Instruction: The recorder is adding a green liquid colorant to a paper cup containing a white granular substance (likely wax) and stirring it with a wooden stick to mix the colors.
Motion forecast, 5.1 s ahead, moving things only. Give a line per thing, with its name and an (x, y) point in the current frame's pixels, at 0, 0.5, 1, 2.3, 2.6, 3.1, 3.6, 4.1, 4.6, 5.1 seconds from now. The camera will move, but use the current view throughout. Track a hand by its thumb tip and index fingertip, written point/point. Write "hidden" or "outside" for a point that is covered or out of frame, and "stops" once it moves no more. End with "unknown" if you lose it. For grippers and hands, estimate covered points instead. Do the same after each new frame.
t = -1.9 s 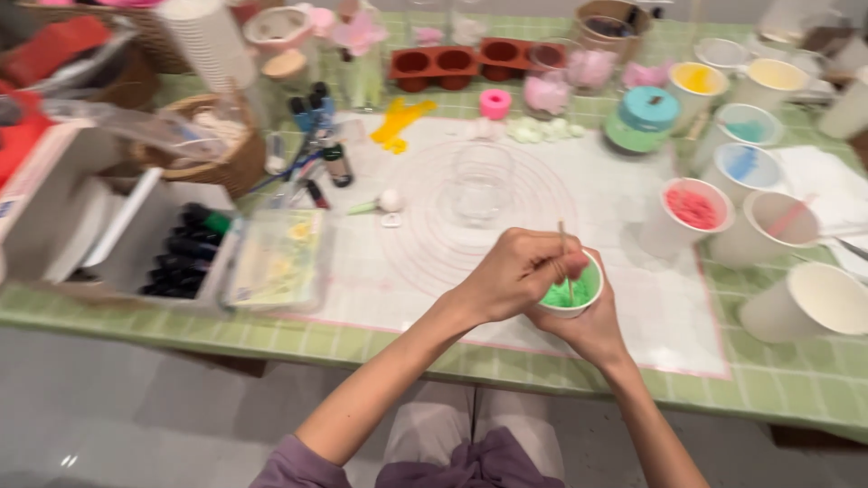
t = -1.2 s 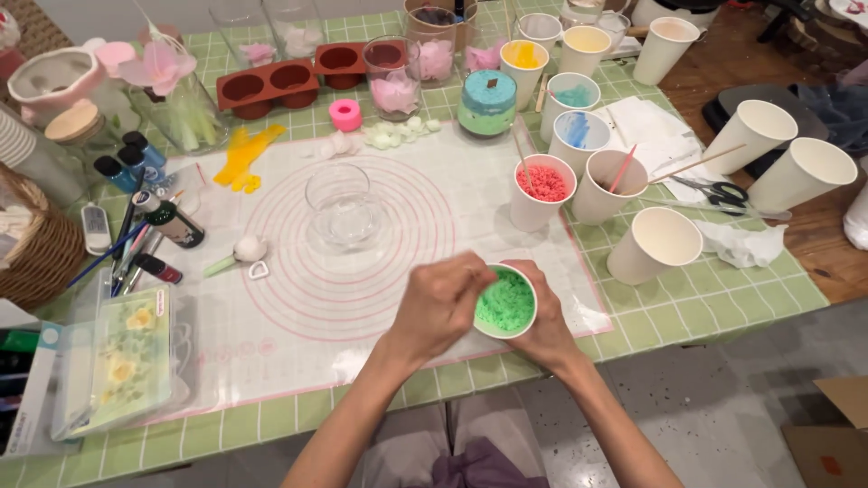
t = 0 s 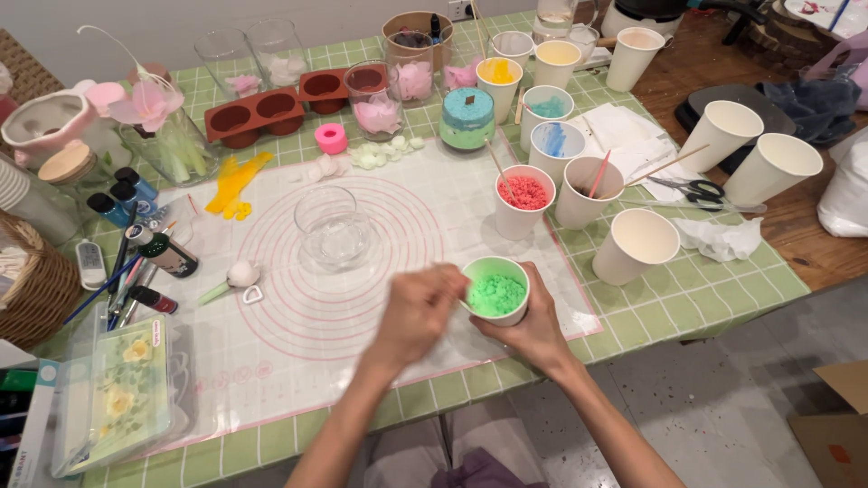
paper cup of green wax granules: (496, 294) (503, 257) (494, 272) (476, 272) (476, 273) (477, 271) (484, 272) (483, 274) (460, 241) (457, 245)
thin wooden stirring stick: (461, 298) (487, 242) (459, 248) (438, 248) (428, 233) (430, 236) (465, 247) (472, 259) (426, 230) (397, 237)
left hand: (458, 284)/(463, 287) (497, 242)/(497, 249) (468, 239)/(466, 261) (451, 239)/(444, 260) (441, 221)/(435, 249) (430, 216)/(420, 235) (473, 229)/(484, 229) (480, 239)/(473, 258) (423, 209)/(424, 237) (411, 222)/(412, 250)
right hand: (476, 319)/(497, 272) (468, 283)/(506, 231) (477, 310)/(483, 249) (458, 297)/(475, 241) (461, 300)/(477, 239) (462, 300)/(477, 242) (461, 299)/(482, 239) (461, 301)/(477, 242) (446, 267)/(459, 210) (444, 273)/(456, 213)

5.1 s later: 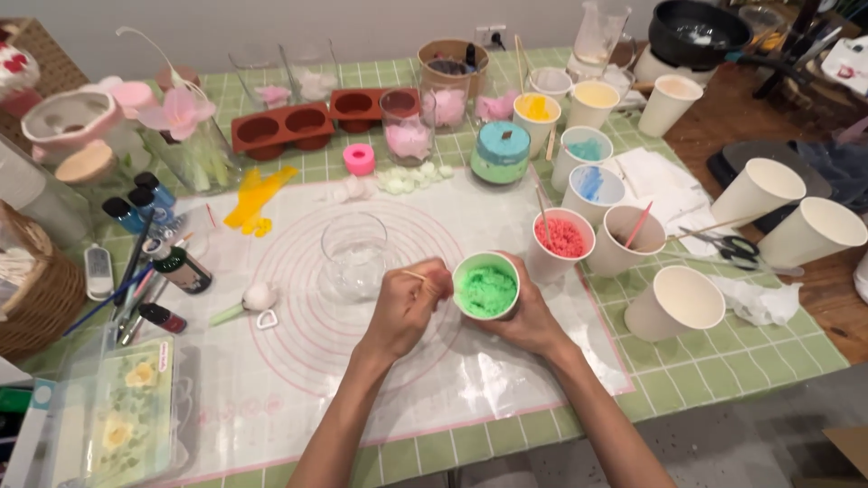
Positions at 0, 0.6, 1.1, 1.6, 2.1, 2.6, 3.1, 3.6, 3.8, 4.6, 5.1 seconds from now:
paper cup of green wax granules: (486, 289) (481, 289) (486, 295) (485, 300) (486, 312) (514, 347) (532, 330) (531, 330) (536, 344) (544, 343) (531, 337)
thin wooden stirring stick: (430, 282) (431, 279) (437, 280) (447, 289) (445, 297) (465, 323) (509, 337) (536, 323) (533, 322) (504, 316) (502, 323)
left hand: (446, 269)/(443, 297) (446, 267)/(446, 295) (451, 265)/(446, 298) (464, 277)/(456, 299) (455, 296)/(445, 303) (456, 325)/(448, 330) (521, 339)/(511, 339) (541, 305)/(534, 314) (545, 304)/(533, 311) (510, 309)/(505, 318) (511, 312)/(507, 322)
right hand: (469, 317)/(487, 254) (469, 321)/(479, 262) (473, 326)/(477, 271) (474, 335)/(476, 270) (478, 348)/(479, 281) (510, 385)/(504, 315) (499, 355)/(547, 299) (499, 359)/(551, 301) (516, 389)/(546, 300) (526, 390)/(555, 300) (510, 361)/(528, 308)

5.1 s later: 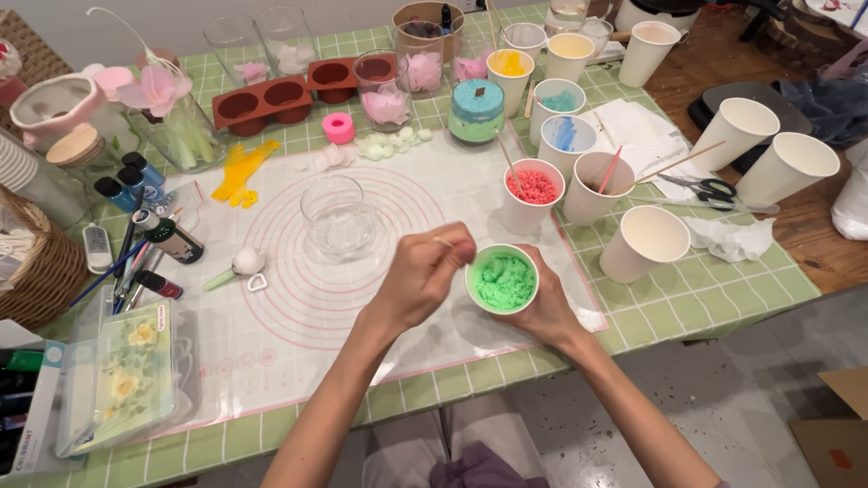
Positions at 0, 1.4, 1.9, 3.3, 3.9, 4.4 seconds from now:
paper cup of green wax granules: (502, 281) (530, 286) (524, 283) (516, 274) (518, 275) (530, 282)
thin wooden stirring stick: (461, 258) (530, 263) (538, 237) (493, 276) (516, 250) (490, 264)
left hand: (469, 247)/(466, 257) (536, 253)/(534, 254) (549, 228)/(551, 228) (498, 276)/(499, 279) (523, 232)/(520, 244) (506, 252)/(502, 268)
right hand: (484, 304)/(498, 253) (496, 312)/(525, 246) (499, 310)/(531, 247) (495, 306)/(528, 245) (491, 305)/(525, 241) (512, 314)/(530, 266)

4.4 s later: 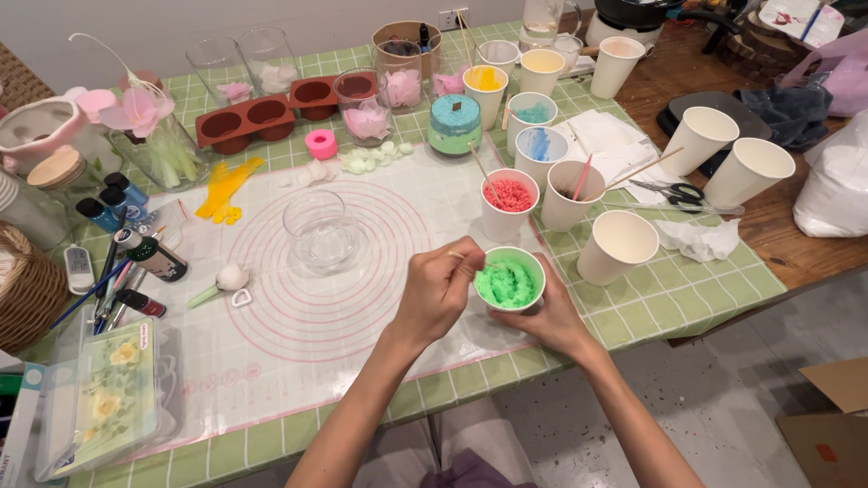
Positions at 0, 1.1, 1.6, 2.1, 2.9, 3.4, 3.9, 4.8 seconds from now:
paper cup of green wax granules: (509, 282) (512, 293) (491, 277) (499, 266) (503, 277) (507, 271) stops
thin wooden stirring stick: (467, 263) (481, 280) (477, 272) (483, 239) (486, 251) (487, 252) (482, 246) (472, 242)
left hand: (480, 250)/(478, 267) (493, 267)/(482, 291) (481, 256)/(478, 274) (484, 233)/(481, 243) (489, 257)/(489, 256) (477, 255)/(487, 257) (479, 252)/(482, 256) (480, 243)/(479, 247)
right hand: (493, 313)/(509, 266) (498, 329)/(511, 263) (472, 306)/(490, 249) (482, 302)/(503, 245) (483, 300)/(508, 245) (483, 294)/(513, 242) stops

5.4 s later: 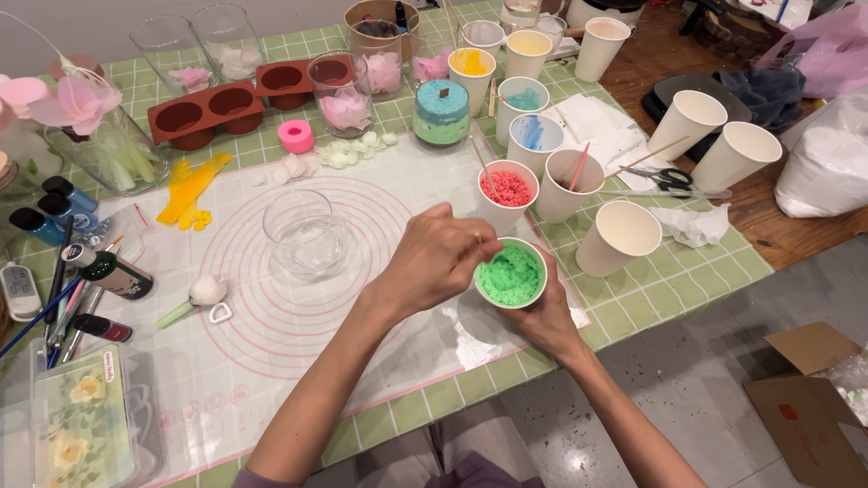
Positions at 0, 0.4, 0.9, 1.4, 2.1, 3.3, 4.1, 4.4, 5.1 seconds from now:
paper cup of green wax granules: (510, 275) (511, 280) (511, 279) (511, 280) (512, 277) (513, 269) (528, 273) (512, 289) (496, 273)
thin wooden stirring stick: (487, 248) (502, 267) (499, 261) (496, 263) (487, 259) (501, 271) (540, 262) (518, 257) (517, 243)
left hand: (497, 249)/(486, 255) (507, 277)/(501, 276) (510, 263)/(501, 269) (507, 262)/(500, 267) (506, 254)/(502, 260) (508, 277)/(498, 280) (547, 263)/(538, 263) (533, 239)/(525, 246) (505, 311)/(492, 241)
right hand: (492, 299)/(520, 244) (490, 305)/(520, 246) (489, 307)/(518, 247) (488, 306)/(518, 248) (491, 304)/(520, 244) (489, 300)/(524, 241) (498, 302)/(532, 235) (482, 325)/(519, 257) (521, 240)/(521, 230)

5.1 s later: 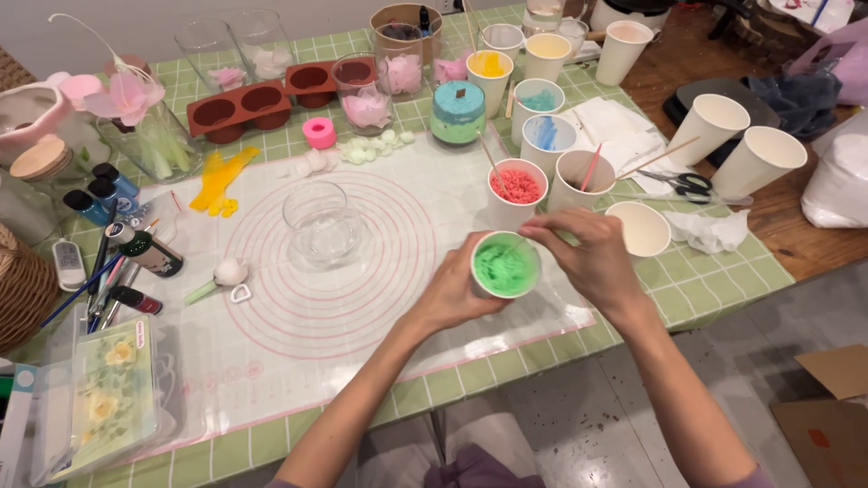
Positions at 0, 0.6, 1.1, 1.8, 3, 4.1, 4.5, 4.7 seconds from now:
paper cup of green wax granules: (503, 266) (483, 262) stops
thin wooden stirring stick: (523, 236) (503, 236) (506, 242) (487, 242) (478, 221) (488, 222) (508, 234) (496, 241)
left hand: (510, 303)/(502, 235) (491, 292)/(478, 229) stops
right hand: (527, 233)/(528, 223) (492, 243)/(486, 240) (497, 249)/(493, 246) (480, 248)/(477, 243) (469, 228)/(464, 222) (482, 236)/(478, 228) (502, 241)/(498, 235) (489, 251)/(483, 248)

